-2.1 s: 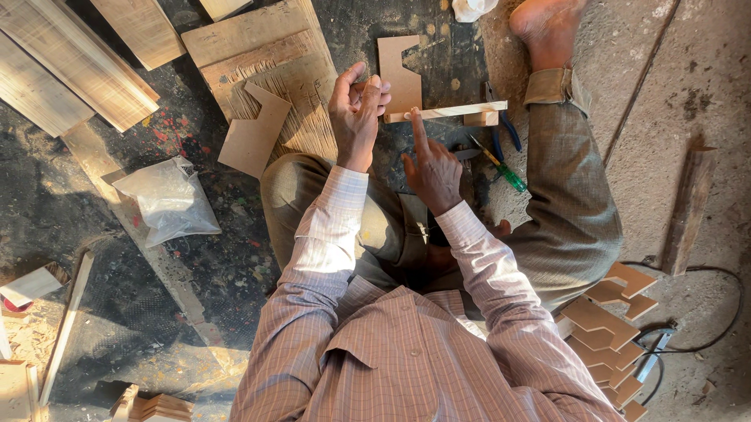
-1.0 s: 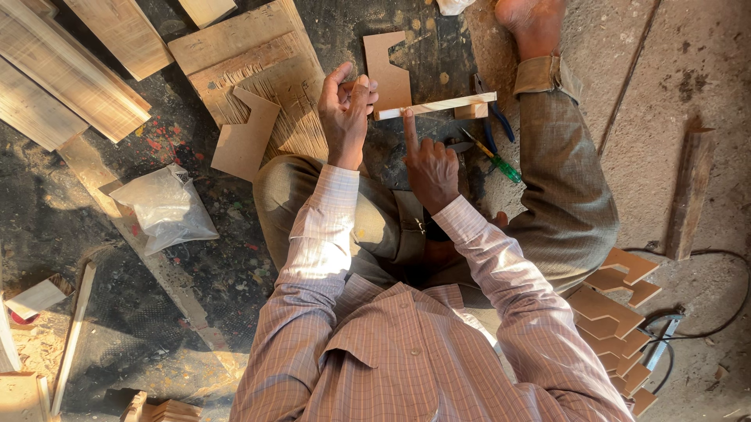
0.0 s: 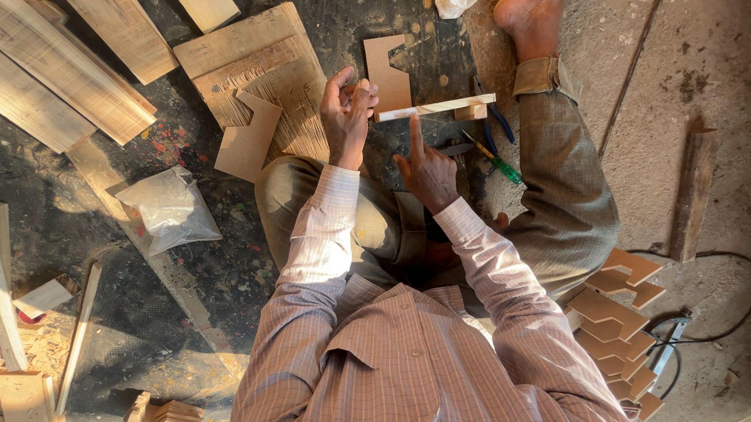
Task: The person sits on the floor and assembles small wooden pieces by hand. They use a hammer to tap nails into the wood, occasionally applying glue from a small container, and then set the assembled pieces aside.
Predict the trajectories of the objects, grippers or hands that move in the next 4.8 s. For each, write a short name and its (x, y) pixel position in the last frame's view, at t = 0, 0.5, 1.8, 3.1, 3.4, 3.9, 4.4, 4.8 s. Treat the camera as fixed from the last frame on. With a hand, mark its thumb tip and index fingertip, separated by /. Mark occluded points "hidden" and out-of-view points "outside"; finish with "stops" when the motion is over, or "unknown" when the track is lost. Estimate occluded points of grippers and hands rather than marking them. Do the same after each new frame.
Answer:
notched brown MDF panel: (248, 138) (254, 133) (422, 69) (407, 73) stops
left hand: (364, 81)/(352, 70) (255, 135)/(217, 121) (402, 101)/(389, 69) (401, 122)/(401, 96) (402, 125)/(402, 98) (396, 134)/(388, 117) (399, 122)/(402, 99) (392, 121)/(400, 101)
right hand: (396, 160)/(415, 115) (411, 187)/(436, 145) (427, 82)/(482, 11) (413, 101)/(446, 23) (413, 111)/(439, 33) stops

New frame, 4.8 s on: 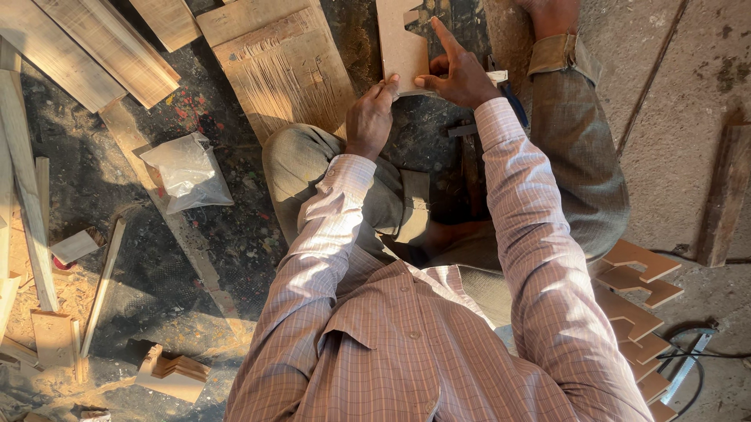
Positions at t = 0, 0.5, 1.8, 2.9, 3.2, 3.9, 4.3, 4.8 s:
notched brown MDF panel: (401, 45) (400, 46) (391, 47) (384, 46) (386, 42) (385, 38) stops
left hand: (389, 91)/(396, 72) (390, 89)/(395, 72) (210, 157)/(186, 148) (187, 150)/(172, 141) (191, 147)/(171, 136) (180, 136)/(169, 134) (177, 114)/(165, 112) (176, 111)/(177, 97)
right hand: (410, 83)/(436, 8) (408, 83)/(434, 9) (407, 77)/(424, 10) stops

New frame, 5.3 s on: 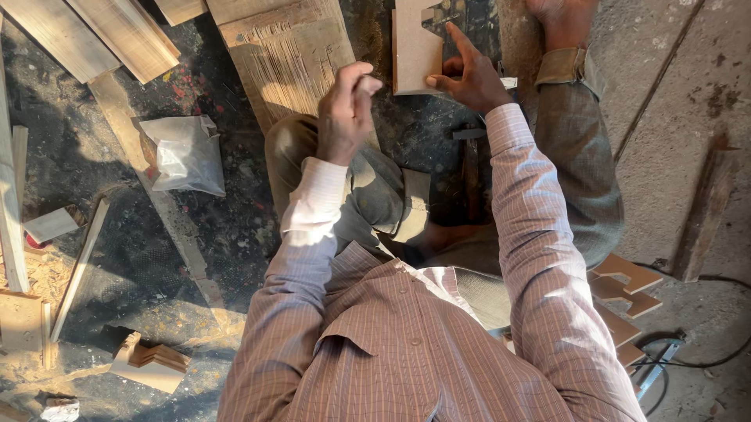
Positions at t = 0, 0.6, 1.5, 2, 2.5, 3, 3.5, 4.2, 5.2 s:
notched brown MDF panel: (417, 45) (436, 39) (449, 29) (453, 25) (458, 21) (458, 19) (456, 22) (452, 21) (451, 17)
small wooden-handled hammer: (471, 159) (471, 159) (471, 159) (471, 159) (471, 159) (471, 159) (482, 148) (471, 84) (470, 81)
left hand: (364, 82)/(366, 66) (417, 77)/(420, 58) (429, 68)/(429, 50) (434, 64)/(435, 46) (448, 62)/(446, 60) (442, 66)/(444, 67) (438, 76)/(444, 63) (437, 69)/(436, 48) (435, 72)/(436, 51)
right hand: (422, 83)/(451, 15) (437, 76)/(468, 5) (449, 65)/outside (451, 61)/outside (454, 60)/outside (543, 34)/(609, 0) (484, 164)/(528, 133) (490, 123)/(512, 79) (491, 118)/(511, 78)

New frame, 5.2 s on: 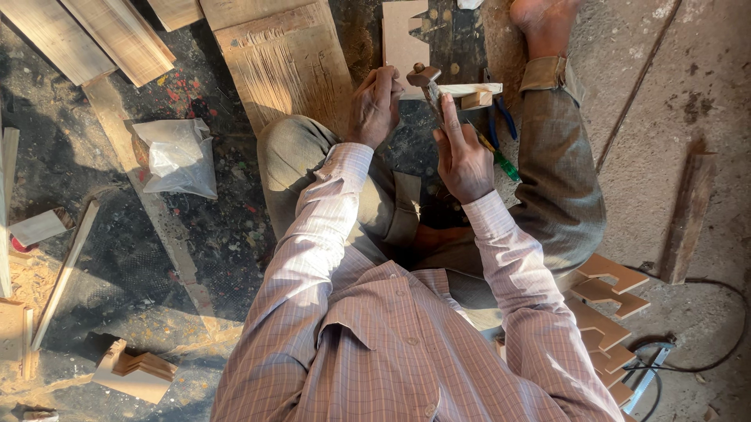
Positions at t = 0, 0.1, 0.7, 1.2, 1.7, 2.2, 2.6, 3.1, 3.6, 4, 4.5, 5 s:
small wooden-handled hammer: (433, 98) (434, 100) (436, 97) (433, 98) (440, 50) stops
left hand: (394, 91)/(393, 73) (395, 91)/(393, 74) (394, 93)/(393, 77) (395, 93)/(393, 80) (402, 95)/(397, 77) (395, 99)/(399, 76) (393, 99)/(398, 78) (392, 99)/(396, 77) (395, 100)/(395, 77) (394, 101)/(395, 78) (391, 76)/(380, 63) (402, 77)/(398, 71)
right hand: (437, 132)/(448, 98) (436, 133)/(447, 98) (436, 132)/(450, 98) (433, 129)/(451, 93) (413, 83)/(458, 34) (413, 85)/(456, 37) (411, 87)/(455, 36) (414, 89)/(455, 40) (416, 88)/(457, 42) (413, 88)/(454, 39) stops

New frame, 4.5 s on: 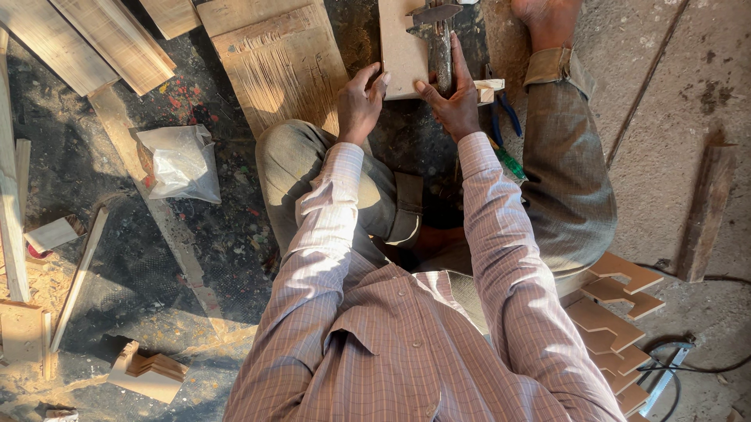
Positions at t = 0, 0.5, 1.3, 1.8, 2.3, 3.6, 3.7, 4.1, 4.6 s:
small wooden-handled hammer: (440, 46) (441, 44) (438, 55) (418, 104) (429, 99) (411, 111) (429, 106) (443, 114) (407, 114)
left hand: (390, 70)/(379, 57) (402, 71)/(398, 65) (399, 73)/(392, 68) (398, 75)/(388, 73) (396, 74)/(388, 71) (397, 73)/(385, 76) (395, 78)/(385, 81) stops
right hand: (412, 80)/(455, 26) (412, 79)/(453, 23) (430, 78)/(460, 39) (425, 133)/(431, 97) (426, 132)/(443, 97) (418, 139)/(426, 106) (424, 136)/(440, 106) (427, 137)/(449, 108) (415, 145)/(418, 112)

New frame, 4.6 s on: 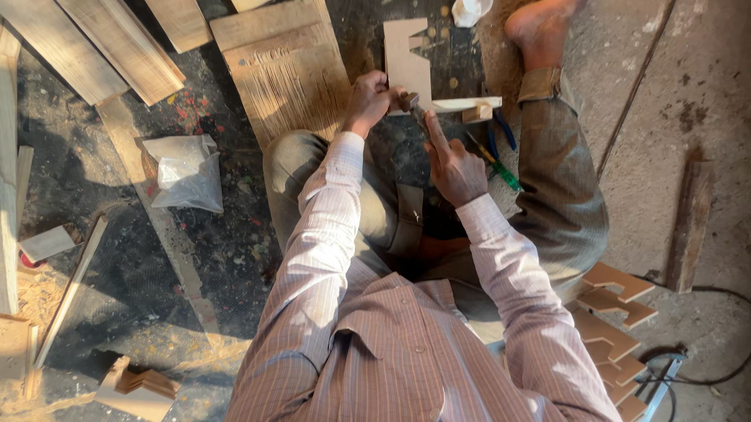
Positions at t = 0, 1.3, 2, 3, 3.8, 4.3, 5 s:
small wooden-handled hammer: (420, 120) (457, 108) (463, 75) (466, 70) (465, 72) (474, 68) (485, 59)
left hand: (405, 88)/(397, 90) (408, 113)/(386, 65) (412, 90)/(392, 49) (312, 96)/(299, 78) (223, 98)/(220, 103) (406, 80)/(407, 78) (434, 90)/(439, 74)
right hand: (427, 150)/(431, 117) (451, 132)/(475, 101) (434, 105)/(479, 60) (429, 103)/(482, 56) (429, 106)/(481, 57) (436, 103)/(488, 56) (447, 95)/(503, 48)

